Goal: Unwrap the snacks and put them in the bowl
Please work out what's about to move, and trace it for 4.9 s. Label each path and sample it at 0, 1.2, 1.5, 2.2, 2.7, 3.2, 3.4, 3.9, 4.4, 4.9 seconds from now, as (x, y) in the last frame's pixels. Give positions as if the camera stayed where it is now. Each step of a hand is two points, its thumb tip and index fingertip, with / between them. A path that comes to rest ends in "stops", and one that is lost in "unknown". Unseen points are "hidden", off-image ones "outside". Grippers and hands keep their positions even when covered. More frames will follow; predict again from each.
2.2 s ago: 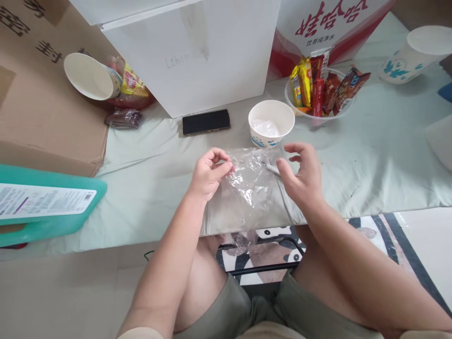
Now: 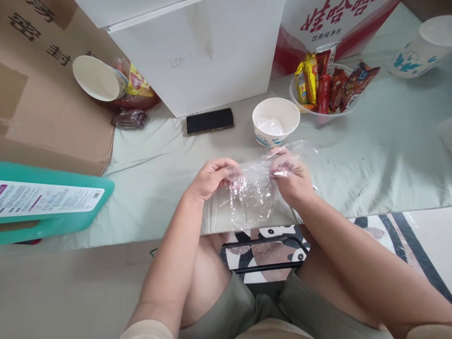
clear plastic wrap: (256, 184) (248, 175) (241, 170) (241, 192) (239, 182) (241, 198) (247, 210) (247, 167) (253, 162) (250, 167)
left hand: (239, 170)/(237, 172) (232, 173)/(229, 158) (227, 168)/(225, 150) (224, 158)/(236, 171) (227, 152)/(233, 166) (247, 168)/(251, 171) (255, 177)/(256, 183) (227, 151)/(234, 147) (235, 162)/(234, 152) (235, 166)/(232, 160)
right hand: (266, 171)/(268, 175) (273, 156)/(271, 146) (254, 175)/(260, 151) (259, 181)/(254, 171) (259, 170)/(264, 173) (265, 166)/(258, 161) (252, 184)/(246, 170) (260, 170)/(267, 167) (259, 171)/(269, 171) (262, 169)/(262, 161)

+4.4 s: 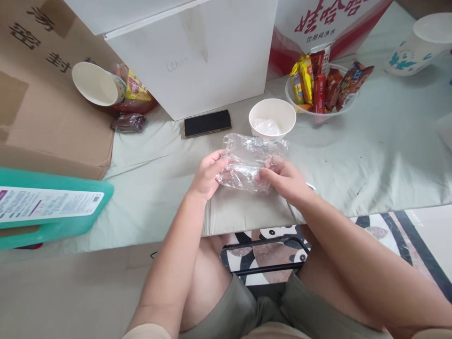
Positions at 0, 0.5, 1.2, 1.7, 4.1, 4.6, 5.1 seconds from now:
bunch of dark brown snack packets: (129, 123) (129, 123) (129, 123) (129, 123) (87, 138) (102, 154) (214, 179)
left hand: (232, 163)/(232, 154) (232, 167)/(230, 161) (227, 161)/(222, 158) (214, 158)/(209, 149) unknown
right hand: (256, 172)/(266, 172) (259, 170)/(259, 162) (269, 156)/(264, 170) (257, 171)/(263, 170) (139, 146)/(125, 136) (151, 156)/(143, 154) (231, 202)/(230, 185)

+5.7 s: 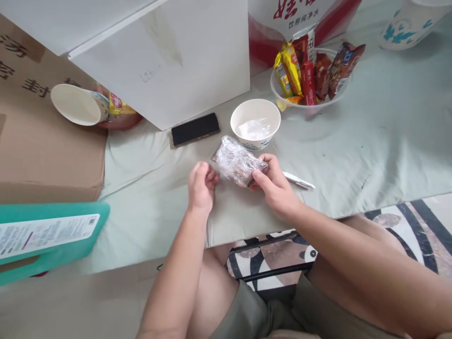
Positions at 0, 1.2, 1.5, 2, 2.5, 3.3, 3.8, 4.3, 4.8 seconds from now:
clear plastic wrap: (237, 161) (245, 169) (250, 169) (250, 170) (251, 168) (246, 168) (232, 164) (211, 154) (226, 163)
bunch of dark brown snack packets: (239, 165) (244, 173) (250, 174) (249, 176) (247, 174) (244, 175) (226, 170) (205, 161) (223, 170)
slim white pen knife: (295, 179) (264, 193) (257, 197) (263, 196) (264, 200) (262, 209) (256, 215) (252, 188) (278, 168)
left hand: (210, 161)/(208, 173) (245, 173)/(241, 161) (244, 171)/(245, 171) (245, 170)/(245, 171) (246, 169)/(245, 173) (242, 165)/(242, 168) (221, 158)/(228, 159) (201, 156)/(203, 154) (224, 163)/(208, 153)
right hand: (249, 172)/(255, 165) (262, 170)/(264, 204) (253, 168)/(257, 202) (255, 167)/(260, 201) (256, 171)/(259, 202) (251, 180)/(258, 211) (240, 185)/(252, 217) (251, 196)/(252, 197) (282, 170)/(271, 160)

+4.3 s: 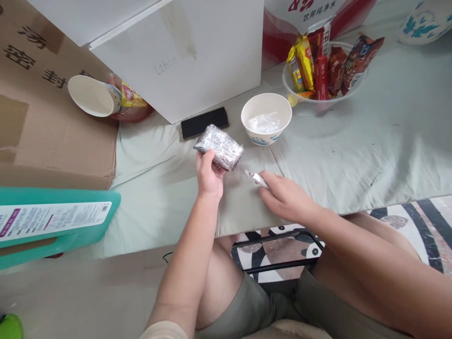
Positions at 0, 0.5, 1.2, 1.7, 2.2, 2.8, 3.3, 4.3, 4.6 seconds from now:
clear plastic wrap: (220, 147) (234, 156) (243, 162) (243, 170) (241, 165) (256, 158) (253, 165) (238, 193) (235, 192)
bunch of dark brown snack packets: (220, 149) (234, 157) (244, 167) (248, 173) (252, 171) (254, 159) (255, 160) (250, 170) (246, 172)
slim white pen knife: (261, 181) (286, 162) (307, 153) stops
left hand: (211, 148)/(212, 147) (233, 156)/(217, 146) (242, 169)/(237, 156) (223, 158)/(225, 161) (210, 158)/(209, 159) (199, 154)/(200, 154) (219, 156)/(220, 158) (216, 168)/(211, 175) (225, 174)/(218, 184)
right hand: (259, 188)/(259, 190) (290, 164)/(279, 155) (256, 178)/(253, 165) (260, 175)/(254, 164) (274, 161)/(262, 158) (317, 145)/(306, 147) (291, 154)/(287, 156) (266, 179)/(258, 164) (254, 184)/(237, 159)

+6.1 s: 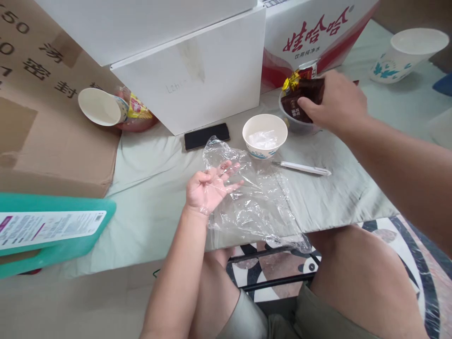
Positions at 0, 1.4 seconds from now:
clear plastic wrap: (249, 196) (241, 207)
bunch of dark brown snack packets: (305, 99) (295, 106)
right hand: (300, 102)/(318, 86) (260, 187)/(249, 175)

